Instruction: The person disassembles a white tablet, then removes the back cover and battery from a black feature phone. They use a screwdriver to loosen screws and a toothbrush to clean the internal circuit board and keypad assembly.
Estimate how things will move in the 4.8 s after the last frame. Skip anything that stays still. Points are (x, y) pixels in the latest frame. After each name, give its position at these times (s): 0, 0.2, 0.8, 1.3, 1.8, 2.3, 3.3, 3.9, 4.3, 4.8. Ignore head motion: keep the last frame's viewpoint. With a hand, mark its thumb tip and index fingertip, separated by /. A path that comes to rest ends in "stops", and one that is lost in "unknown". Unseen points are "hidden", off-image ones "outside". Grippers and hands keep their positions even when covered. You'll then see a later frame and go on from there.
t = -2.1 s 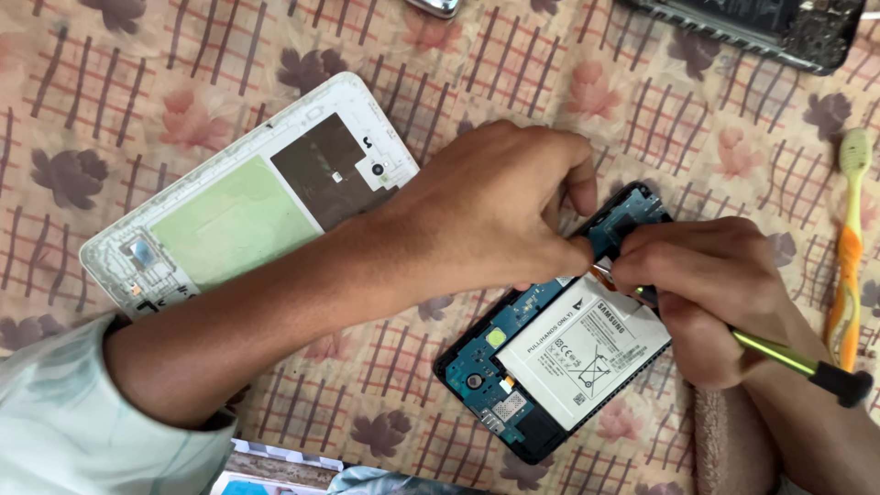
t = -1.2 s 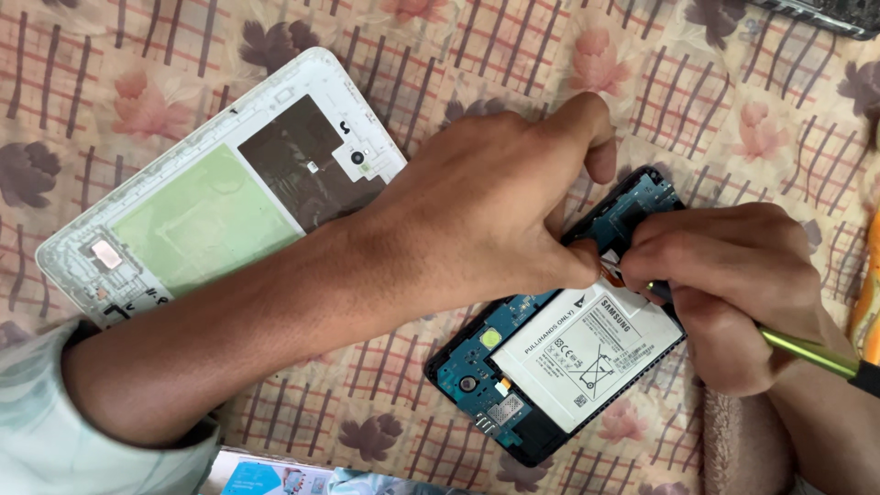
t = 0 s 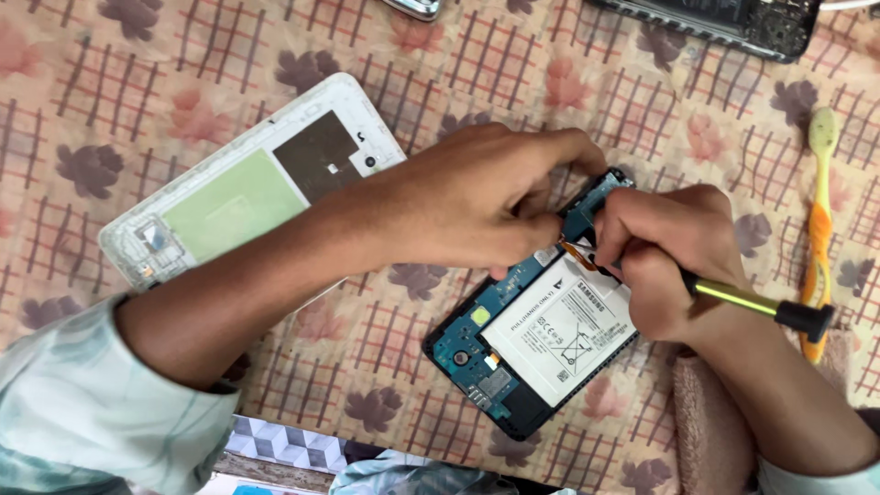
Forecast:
green and black screwdriver: (704, 286) (710, 275) (714, 246) (758, 231) (735, 204) (736, 227) (676, 224) (675, 224) (684, 230) (677, 237)
left hand: (543, 222)/(584, 171) (546, 221)/(583, 170) (550, 192)/(583, 172) (548, 238)/(572, 178) (553, 223)/(576, 182) (553, 231)/(573, 180) (549, 230)/(537, 219) (551, 237)/(532, 225) (541, 231)/(525, 222) (542, 229)/(525, 220)
right hand: (643, 256)/(629, 263) (641, 247)/(630, 257) (653, 221)/(629, 245) (696, 207)/(663, 233) (714, 184)/(676, 204) (671, 207)/(638, 220) (569, 246)/(587, 222) (571, 248)/(579, 220) (576, 247)/(580, 230) (578, 249)/(586, 239)

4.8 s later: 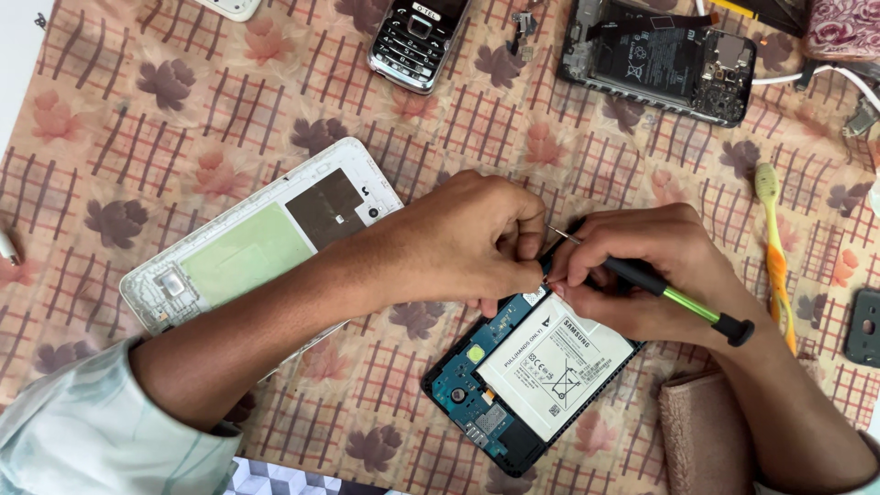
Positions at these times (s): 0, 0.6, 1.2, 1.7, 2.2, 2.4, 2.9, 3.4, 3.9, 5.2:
green and black screwdriver: (657, 286) (657, 280) (656, 277) (709, 251) (657, 242) (654, 247) (656, 262) (660, 262) (663, 261) (707, 213)
white tablet back cover: (267, 250) (267, 250) (267, 250) (267, 250) (267, 250) (267, 250) (267, 250) (267, 250) (267, 250) (326, 274)
left hand: (532, 278)/(516, 269) (530, 276)/(514, 268) (536, 288)/(532, 279) (537, 289)/(532, 279) (531, 291)/(527, 281) (529, 289)/(524, 282) (531, 288)/(519, 280) (526, 272)/(524, 269) (538, 280)/(521, 263) (360, 357)/(231, 206)
right hand: (567, 296)/(574, 287) (560, 294)/(577, 286) (564, 290)/(570, 277) (615, 272)/(620, 262) (578, 261)/(584, 265) (575, 264)/(580, 262) (568, 296)/(564, 275) (575, 294)/(568, 276) (577, 285)/(566, 275) (649, 168)/(618, 185)

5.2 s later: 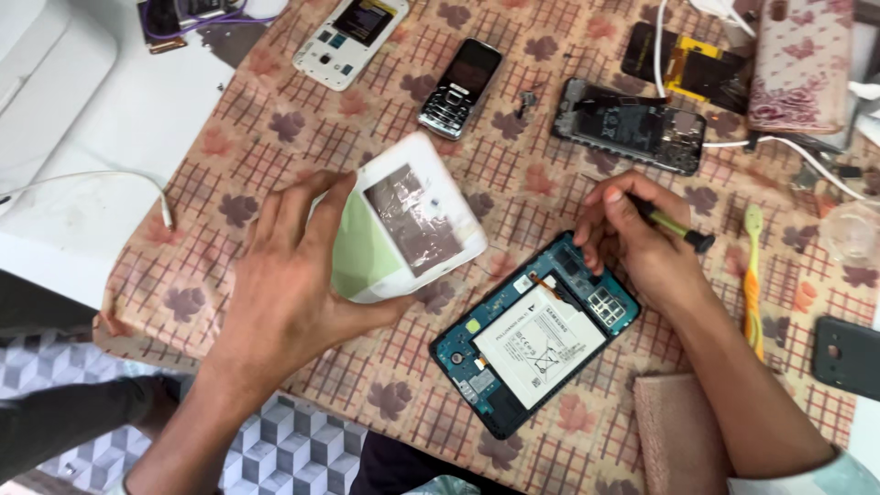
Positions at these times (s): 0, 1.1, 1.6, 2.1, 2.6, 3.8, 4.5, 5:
green and black screwdriver: (660, 220) (661, 216) (676, 218) (729, 217) outside (568, 450) (568, 461) (537, 454)
white tablet back cover: (385, 231) (496, 303) (461, 164) (496, 211) (471, 369) (538, 339) (532, 327) (534, 324)
left hand: (399, 310)/(338, 181) (484, 240)/(495, 226) (425, 229)/(421, 185) (463, 328)/(425, 247) (450, 243)/(451, 214) (585, 358)/(578, 240) (610, 345)/(592, 250) (553, 311)/(510, 253)
right hand: (611, 188)/(595, 206) (601, 220)/(606, 187) (631, 201)/(597, 187) (644, 208)/(642, 179) outside/(551, 437) (512, 442)/(542, 419) (531, 432)/(544, 418) (480, 457)/(521, 409)

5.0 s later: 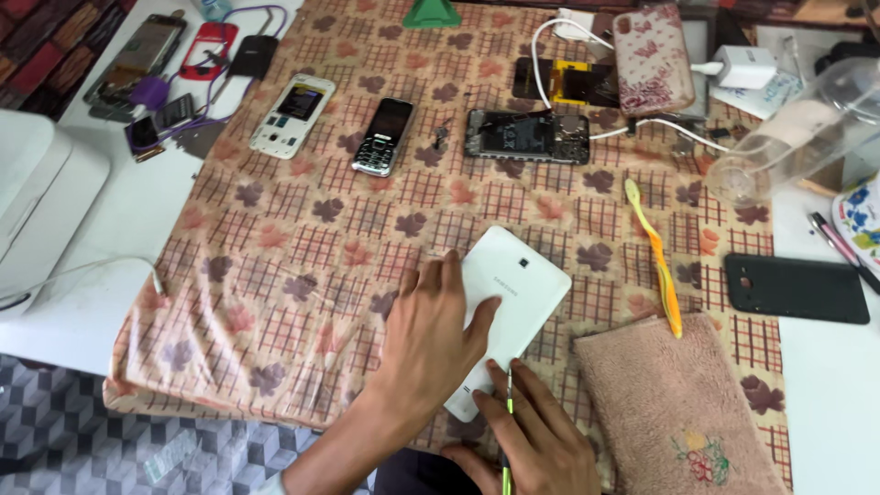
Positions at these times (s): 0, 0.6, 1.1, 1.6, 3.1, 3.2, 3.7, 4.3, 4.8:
green and black screwdriver: (507, 440) (511, 444) (620, 425) (588, 422) (637, 361) (621, 354) (605, 306) (571, 296) (612, 276)
Samsung tablet with cracked screen: hidden hidden (524, 352) (486, 370) (220, 262) (226, 265) (225, 254) stops
white tablet back cover: (484, 319) (474, 328) (541, 338) (494, 353) hidden hidden hidden hidden hidden
black feature phone: (384, 136) (384, 136) (384, 136) (384, 136) (384, 136) (384, 136) (377, 154) (483, 296) (486, 273)
glossy black phone back cover: hidden hidden hidden hidden hidden hidden hidden (483, 295) (486, 268)
left hand: (489, 299)/(448, 259) (473, 270)/(459, 244) (419, 286)/(392, 231) (394, 316)/(397, 289) (191, 327)/(165, 327) (184, 314)/(174, 333) (407, 182)/(358, 147) (470, 260)/(485, 280) (471, 284)/(481, 270)
right hand: (456, 452)/(487, 400) (445, 445)/(482, 399) (558, 410)/(585, 375) (524, 407)/(543, 385) (585, 350)/(580, 339) (580, 332)/(575, 333) (570, 270)/(553, 292) (525, 301)/(536, 270) (612, 267)/(591, 244)

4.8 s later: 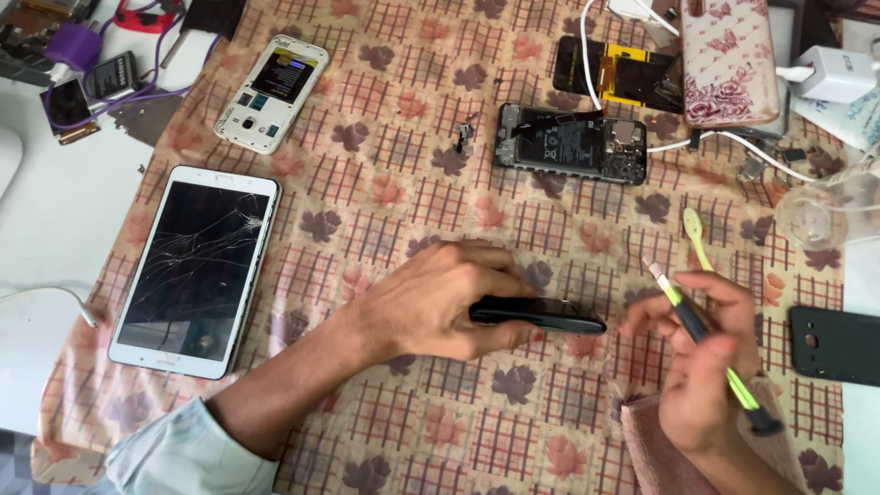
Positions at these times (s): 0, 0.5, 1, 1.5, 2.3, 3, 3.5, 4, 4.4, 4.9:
green and black screwdriver: (712, 346) (712, 360) (697, 321) (655, 349) (699, 339) (605, 403) (603, 406) (585, 381) (593, 389) (588, 374)
black feature phone: (536, 315) (533, 312) (532, 323) (539, 345) (530, 332) (524, 321) (527, 320) (526, 329) (511, 337) (502, 330)
glossy black phone back cover: (536, 309) (533, 307) (530, 321) (534, 342) (530, 332) (524, 321) (528, 320) (528, 329) (512, 336) (504, 329)
left hand: (520, 333)/(526, 306) (516, 334)/(521, 298) (500, 361)/(525, 297) (530, 370)/(561, 248) (503, 362)/(554, 286) (505, 357)/(534, 265) (510, 358)/(534, 261) (525, 375)/(549, 316) (525, 315)/(554, 304) (507, 282)/(551, 273)
right hand: (722, 342)/(677, 293) (695, 332)/(658, 330) (673, 287)/(636, 280) (588, 343)/(590, 308) (641, 322)/(623, 324) (577, 375)/(556, 346) (570, 380)/(564, 357) (569, 395)/(562, 369) (540, 381)/(550, 359) (574, 382)/(568, 364)

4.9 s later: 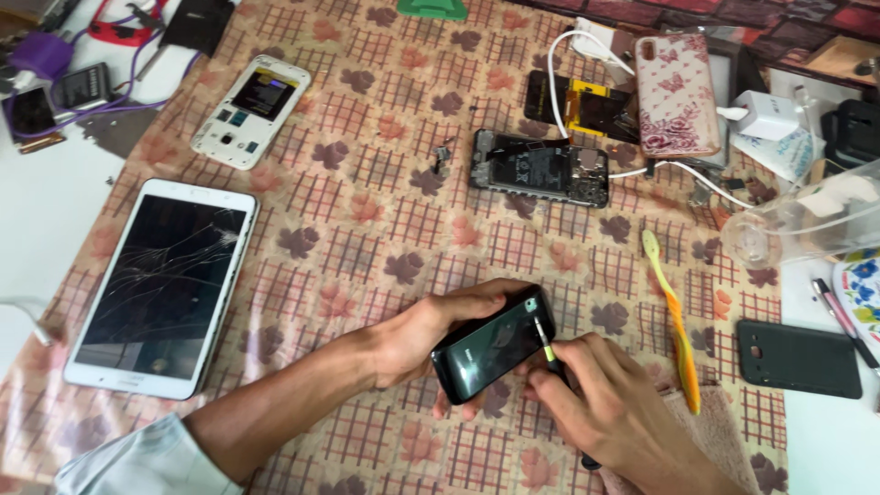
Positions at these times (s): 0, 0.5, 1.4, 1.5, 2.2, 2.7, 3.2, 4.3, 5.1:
green and black screwdriver: (567, 392) (638, 418) (590, 443) (595, 447) (591, 447) (572, 427) (583, 431) (641, 395) (662, 334)
black feature phone: (492, 345) (483, 288) (504, 294) (506, 296) (507, 302) (490, 293) (509, 318) (523, 344) (504, 391)
glossy black phone back cover: (492, 345) (483, 288) (507, 293) (509, 294) (514, 300) (495, 291) (514, 315) (570, 349) (569, 300)
left hand: (498, 298)/(534, 293) (471, 252)/(496, 228) (487, 262)/(486, 220) (486, 262)/(480, 217) (507, 294)/(480, 227) (515, 318)/(473, 235) (532, 356)/(488, 263) (550, 410)/(535, 288) (476, 417)/(508, 338)
right hand: (553, 400)/(548, 382) (614, 398)/(628, 362) (557, 453)/(558, 410) (577, 458)/(575, 411) (562, 465)/(564, 416) (544, 446)/(539, 423) (558, 435)/(549, 419) (580, 400)/(604, 372) (612, 350)/(642, 310)

